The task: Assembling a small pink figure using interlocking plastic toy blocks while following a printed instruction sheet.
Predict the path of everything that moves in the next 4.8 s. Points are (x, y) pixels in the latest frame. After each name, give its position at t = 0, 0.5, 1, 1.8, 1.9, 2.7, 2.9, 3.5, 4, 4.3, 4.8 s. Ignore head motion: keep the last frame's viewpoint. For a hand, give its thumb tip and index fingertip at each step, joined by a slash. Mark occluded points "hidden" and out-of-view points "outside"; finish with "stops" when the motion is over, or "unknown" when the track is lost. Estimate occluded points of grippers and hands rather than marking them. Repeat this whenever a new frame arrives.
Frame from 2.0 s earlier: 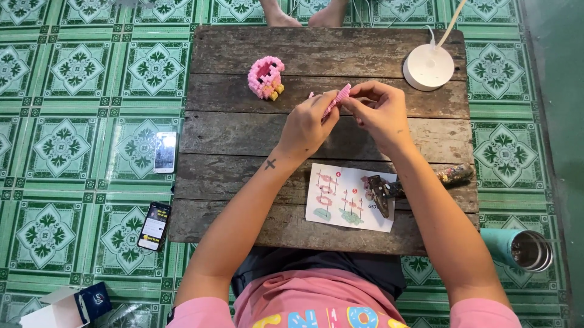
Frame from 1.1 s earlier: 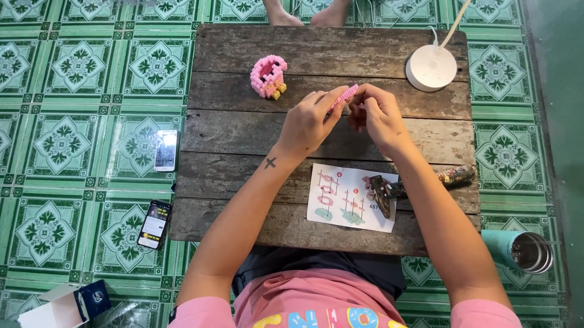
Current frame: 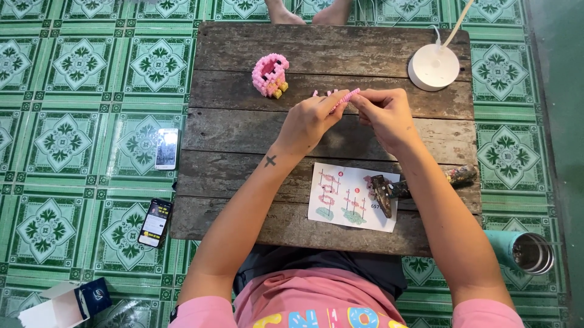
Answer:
flat pink block assembly: (347, 97) (338, 96) (330, 97) (327, 101) (328, 102) (321, 104) (323, 105) (328, 106) (326, 101) (331, 98) (324, 92)
left hand: (343, 104)/(348, 94) (348, 97)/(349, 85) (341, 101)/(341, 92) (334, 104)/(335, 95) (337, 102)/(338, 95) (335, 102)/(339, 93) (336, 102)/(340, 94) (341, 107)/(345, 97) (335, 100)/(338, 92) (330, 96)/(332, 81) (338, 100)/(330, 82)
right hand: (351, 96)/(346, 98) (351, 98)/(348, 89) (347, 99)/(345, 94) (346, 115)/(342, 106) (345, 113)/(341, 105) (348, 101)/(346, 95) (349, 102)/(348, 95) (356, 98)/(360, 114) (354, 96)/(357, 124) (378, 86)/(365, 96) (340, 106)/(342, 123)

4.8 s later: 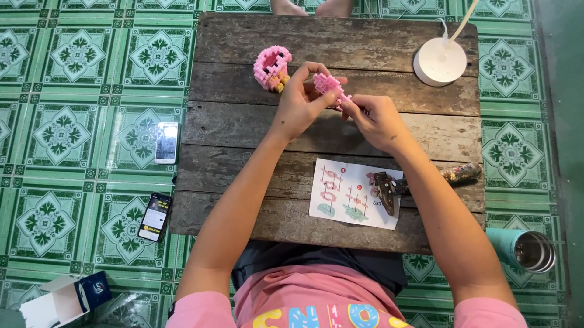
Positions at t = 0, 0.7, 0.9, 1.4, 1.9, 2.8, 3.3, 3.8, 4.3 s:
flat pink block assembly: (328, 86) (326, 85) (329, 87) (317, 79) (317, 79) (331, 87) (340, 91) stops
tiny pink block: hidden hidden (335, 131) (315, 156) hidden hidden hidden hidden hidden
left hand: (342, 93)/(333, 75) (337, 89)/(338, 77) (340, 92)/(341, 80) (330, 82)/(327, 73) (330, 81)/(329, 73) (332, 92)/(340, 75) (341, 92)/(349, 84) (345, 91)/(349, 87) (341, 91)/(345, 82)
right hand: (344, 100)/(345, 117) (359, 88)/(354, 109) (344, 98)/(349, 115) (324, 132)/(330, 136) (323, 143)/(330, 144) (349, 96)/(348, 82) (345, 96)/(348, 88) (348, 96)/(353, 92) (345, 97)/(349, 94)

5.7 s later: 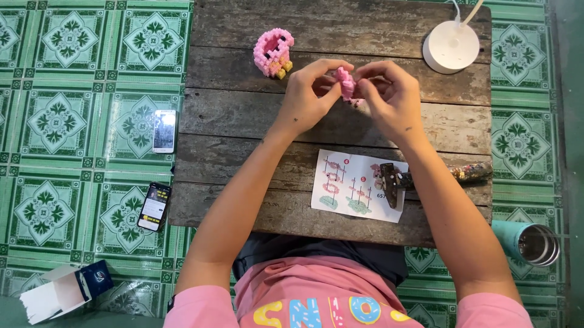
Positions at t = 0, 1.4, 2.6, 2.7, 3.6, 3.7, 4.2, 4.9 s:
left hand: (345, 83)/(352, 69) (341, 76)/(346, 56) (340, 96)/(360, 73) (339, 96)/(362, 73) (346, 84)/(352, 77) stops

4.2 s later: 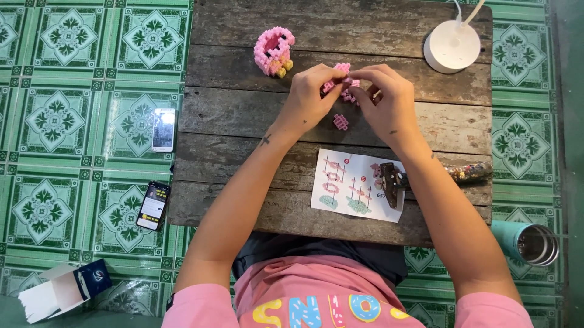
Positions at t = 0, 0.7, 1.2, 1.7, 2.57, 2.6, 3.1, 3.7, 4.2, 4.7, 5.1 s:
right hand: (352, 85)/(351, 75) (354, 82)/(356, 79) (360, 82)/(358, 78) (359, 83)/(357, 80) (358, 80)/(356, 74) (357, 80)/(356, 73) (355, 82)/(354, 79) (358, 83)/(355, 78) (356, 86)/(352, 86) stops

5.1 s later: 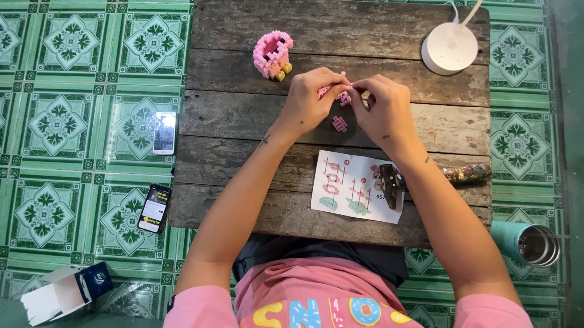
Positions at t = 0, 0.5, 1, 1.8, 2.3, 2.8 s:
flat pink block assembly: (330, 88) (330, 90) (330, 90) (327, 87) (334, 82) (333, 75)
left hand: (346, 85)/(351, 83) (344, 85)/(349, 80) (344, 86)/(349, 82) (342, 78)/(344, 75) (334, 76)/(342, 74) (344, 74)/(340, 71)

